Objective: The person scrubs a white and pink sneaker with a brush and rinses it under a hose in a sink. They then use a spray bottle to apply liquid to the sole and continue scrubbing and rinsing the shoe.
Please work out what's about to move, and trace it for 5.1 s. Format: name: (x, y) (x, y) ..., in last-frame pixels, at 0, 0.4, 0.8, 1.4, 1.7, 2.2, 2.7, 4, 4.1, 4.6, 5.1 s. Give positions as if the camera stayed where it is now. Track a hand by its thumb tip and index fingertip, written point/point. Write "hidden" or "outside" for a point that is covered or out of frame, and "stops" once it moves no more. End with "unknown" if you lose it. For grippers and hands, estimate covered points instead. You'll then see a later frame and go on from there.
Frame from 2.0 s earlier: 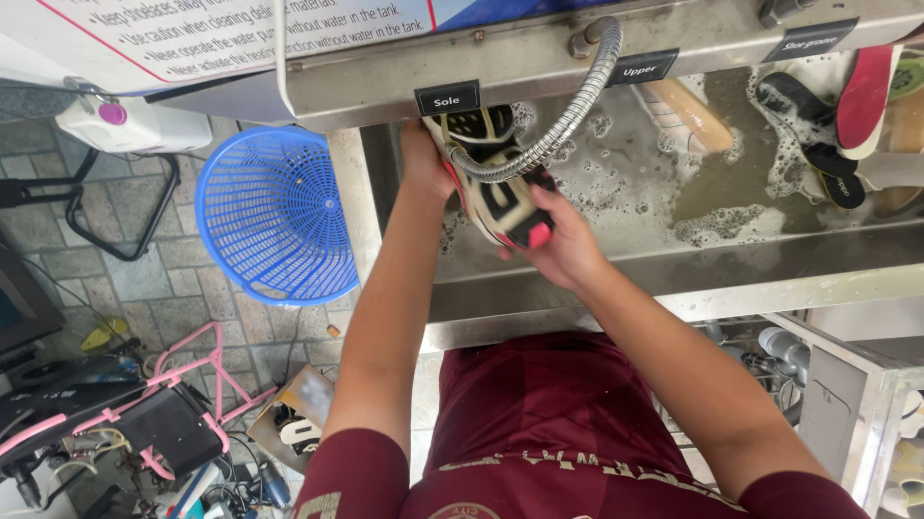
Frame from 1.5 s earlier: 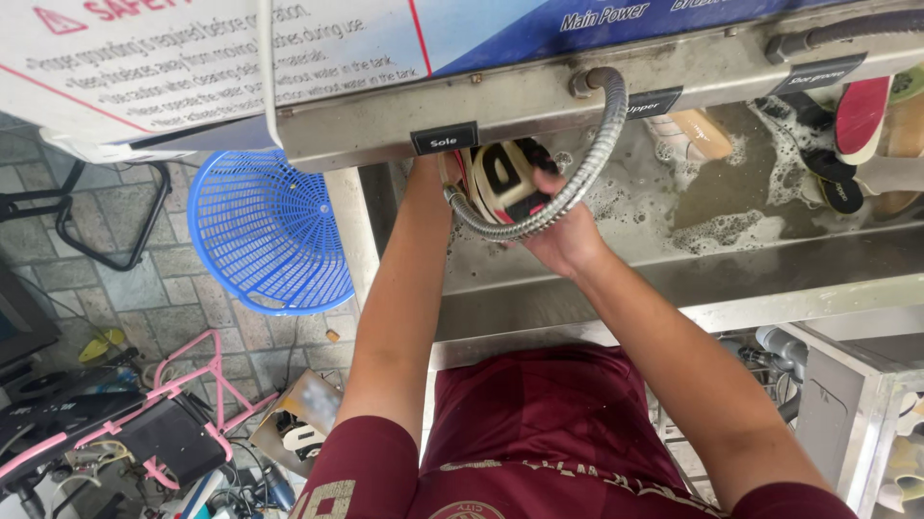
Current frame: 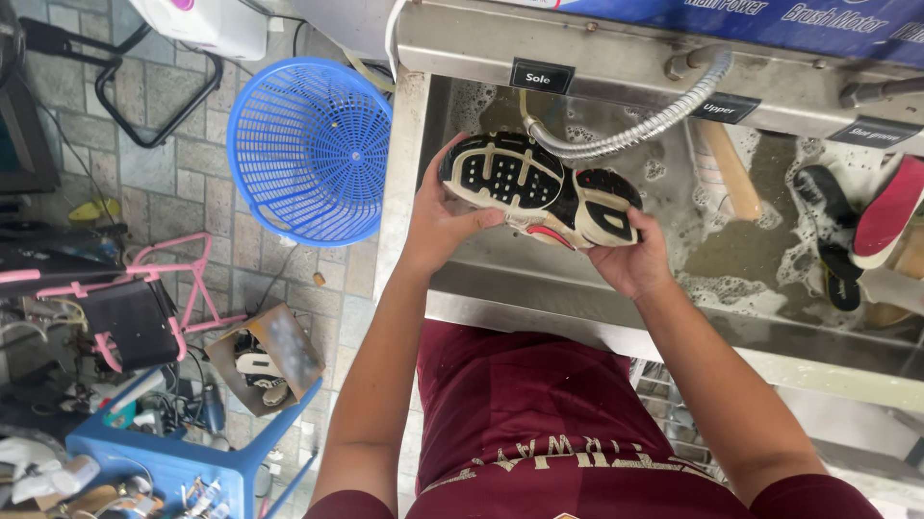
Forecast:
black, white and pink sneaker: (541, 190) (553, 154) (566, 150) (545, 155) (537, 159) (506, 192) (477, 156) (475, 157) (475, 146) (461, 188) (464, 149)
left hand: (500, 217)/(465, 138) (505, 143)/(493, 97) (503, 130)/(504, 98) (482, 135)/(480, 107) (475, 157)/(466, 107) (427, 199)/(431, 171) (470, 170)/(470, 165) (483, 187)/(472, 173) (483, 170)/(473, 160) (466, 235)/(457, 215) (473, 185)/(466, 174)
right hand: (635, 209)/(597, 189) (644, 167)/(602, 144) (658, 143)/(621, 115) (631, 152)/(594, 126) (632, 171)/(598, 144) (634, 185)/(583, 155) (554, 80)/(510, 70) (516, 66)/(451, 65) (519, 57)/(451, 56) (501, 101)/(436, 104) (516, 69)/(443, 57)

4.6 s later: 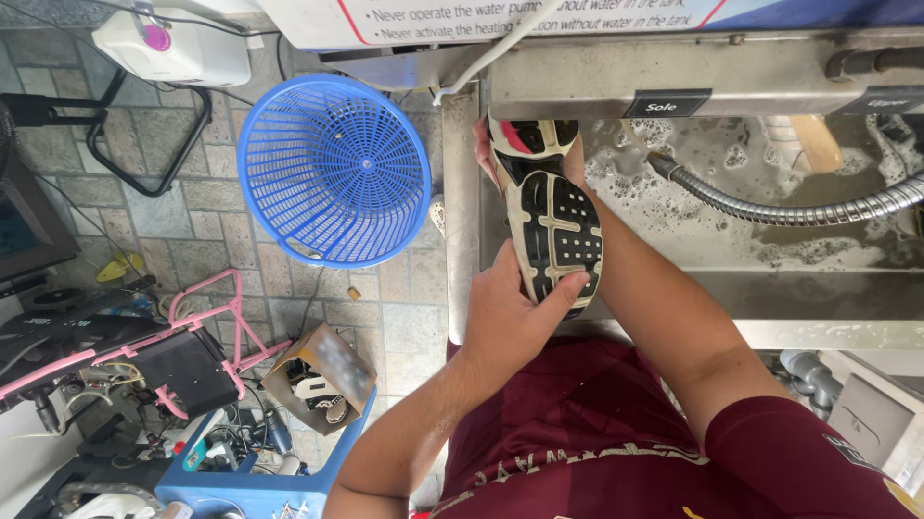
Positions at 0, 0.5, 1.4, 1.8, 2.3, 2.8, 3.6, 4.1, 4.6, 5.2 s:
black, white and pink sneaker: (546, 209) (542, 166) (566, 182) (585, 129) (591, 135) (583, 186) (374, 217) (372, 227) (252, 356) (182, 402)
left hand: (579, 270)/(556, 245) (568, 208)/(550, 193) (580, 243)/(578, 225) (536, 157)/(536, 134) (515, 35)/(545, 32) (508, 124)/(548, 110) (413, 247)/(372, 202) (400, 263)/(360, 215) (296, 380)/(245, 349) (221, 428)/(160, 404)
right hand: (565, 100)/(491, 117) (586, 64)/(496, 66) (607, 78)/(557, 69) (730, 71)/(672, 65) (643, 184)/(625, 124) (627, 278)/(632, 174) outside outside outside (352, 384)/(338, 370)

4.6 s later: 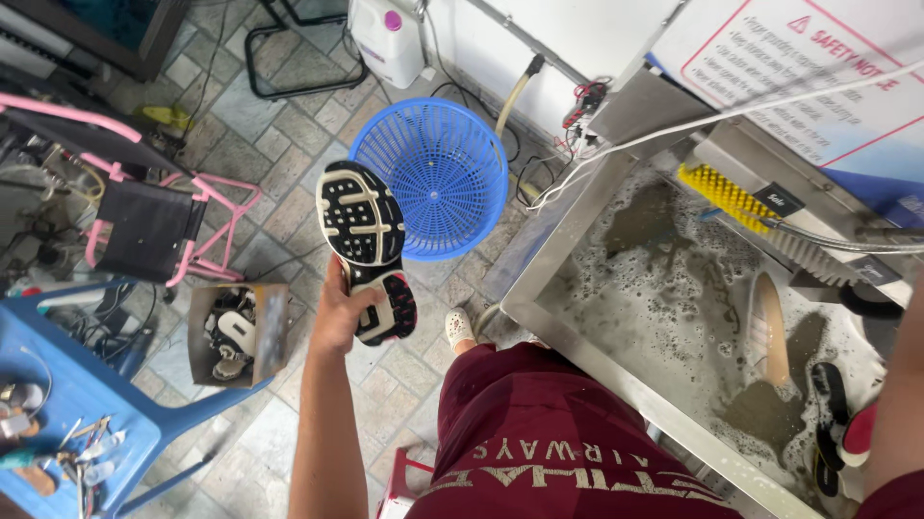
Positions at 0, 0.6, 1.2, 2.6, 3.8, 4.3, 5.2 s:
black, white and pink sneaker: (365, 252) (270, 241) (482, 243) (485, 239) (480, 233) stops
blue spray gun with white bottle: hidden (431, 285) (641, 353) (629, 329) (611, 336) (611, 332) (571, 332)
left hand: (380, 295)/(361, 243) (275, 284)/(251, 228) (456, 259)/(472, 219) (459, 251)/(465, 219) (462, 246)/(461, 216) (463, 245)/(461, 218) (459, 231)/(462, 215)
right hand: (834, 54)/(876, 23) (430, 329)/(428, 311) (625, 400)/(635, 375) (626, 375)/(634, 365) (611, 380)/(618, 376) (607, 375)/(616, 362) (575, 380)/(583, 358)

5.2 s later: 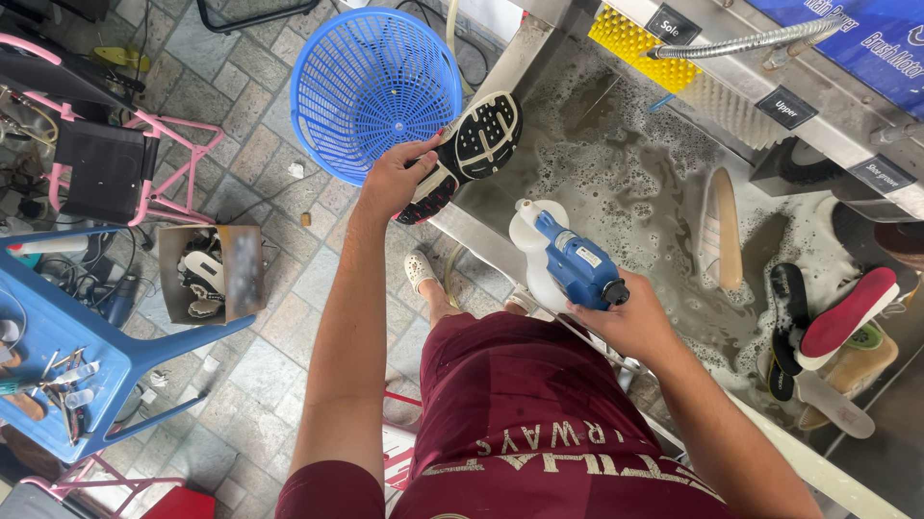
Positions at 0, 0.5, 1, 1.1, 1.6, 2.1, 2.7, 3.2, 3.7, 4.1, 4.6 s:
blue spray gun with white bottle: (566, 259) (575, 250) (576, 246) (579, 240) (588, 235) (587, 229) (574, 229) (585, 217) (584, 217) (594, 251) (590, 250)
left hand: (436, 156)/(437, 137) (438, 158)/(437, 137) (440, 159)/(439, 137) (440, 160)/(439, 138) (445, 181)/(439, 137) (446, 183)/(439, 137) (448, 184)/(441, 137) (448, 185)/(441, 137) (449, 185)/(441, 137) (448, 180)/(441, 138) (445, 178)/(439, 136)
right hand: (571, 309)/(578, 286) (579, 298)/(588, 280) (578, 293)/(586, 275) (582, 289)/(591, 267) (586, 283)/(596, 276) (583, 279)/(594, 267) (574, 277)/(582, 268) (580, 266)/(587, 255) (577, 267)/(585, 260) (593, 298)/(601, 288) (590, 299)/(597, 287)

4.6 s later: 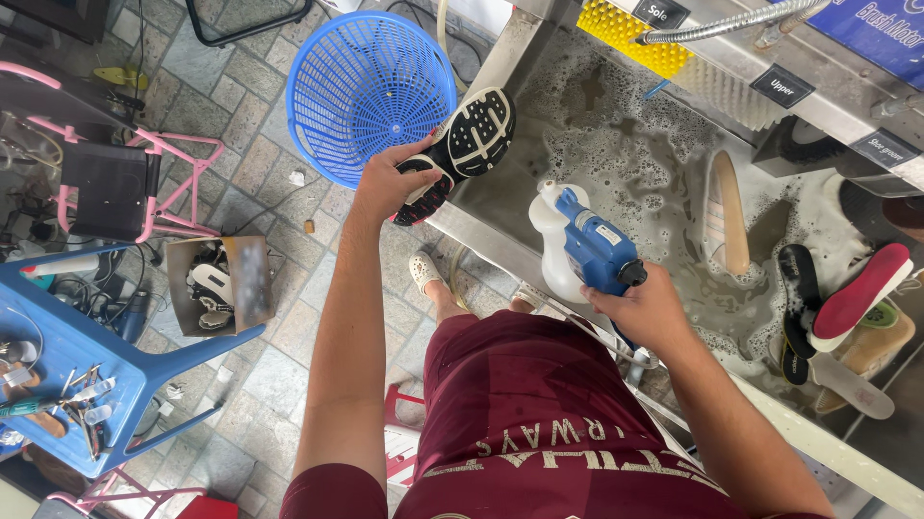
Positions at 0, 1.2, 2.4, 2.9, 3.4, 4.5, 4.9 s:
black, white and pink sneaker: (456, 154) (456, 153) (454, 151) (455, 152) (454, 150) (430, 164) (436, 163)
blue spray gun with white bottle: (585, 245) (576, 257) (558, 257) (593, 242) (555, 256) (631, 272) (633, 286)
left hand: (437, 179)/(430, 138) (439, 174)/(430, 135) (426, 157)/(427, 138) (429, 158)/(428, 137) (425, 156)/(424, 137) (424, 181)/(433, 157) (430, 163)/(456, 141)
right hand: (587, 294)/(594, 282) (579, 304)/(585, 292) (563, 306)/(571, 288) (589, 291)/(595, 279) (566, 305)/(568, 270) (630, 319)/(634, 298) (626, 333)/(630, 316)

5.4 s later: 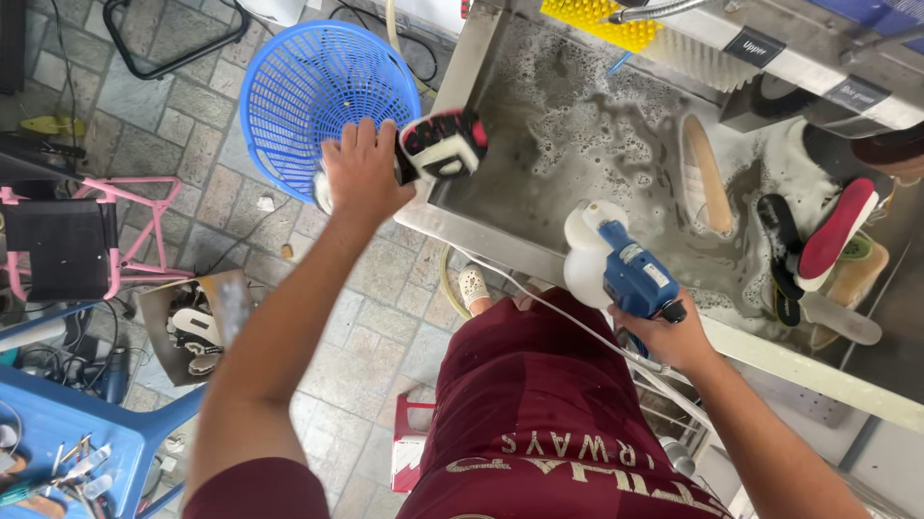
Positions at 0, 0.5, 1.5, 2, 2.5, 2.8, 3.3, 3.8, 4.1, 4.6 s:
black, white and pink sneaker: (404, 156) (454, 170) stops
blue spray gun with white bottle: (624, 268) (600, 252) (596, 255) (602, 254) (596, 250) (592, 253) (592, 245) stops
left hand: (411, 195)/(392, 135) (471, 203)/(425, 152) (475, 230)/(412, 186) (484, 239)/(416, 185) (482, 240)/(419, 183) stops
right hand: (613, 315)/(616, 294) (608, 304)/(604, 277) (615, 300)/(614, 273) (622, 301)/(615, 267) (611, 298)/(612, 276) (608, 300)/(607, 271) (606, 294)/(604, 262) (601, 296)/(600, 266) (607, 294)/(611, 273) (605, 291)/(612, 276)

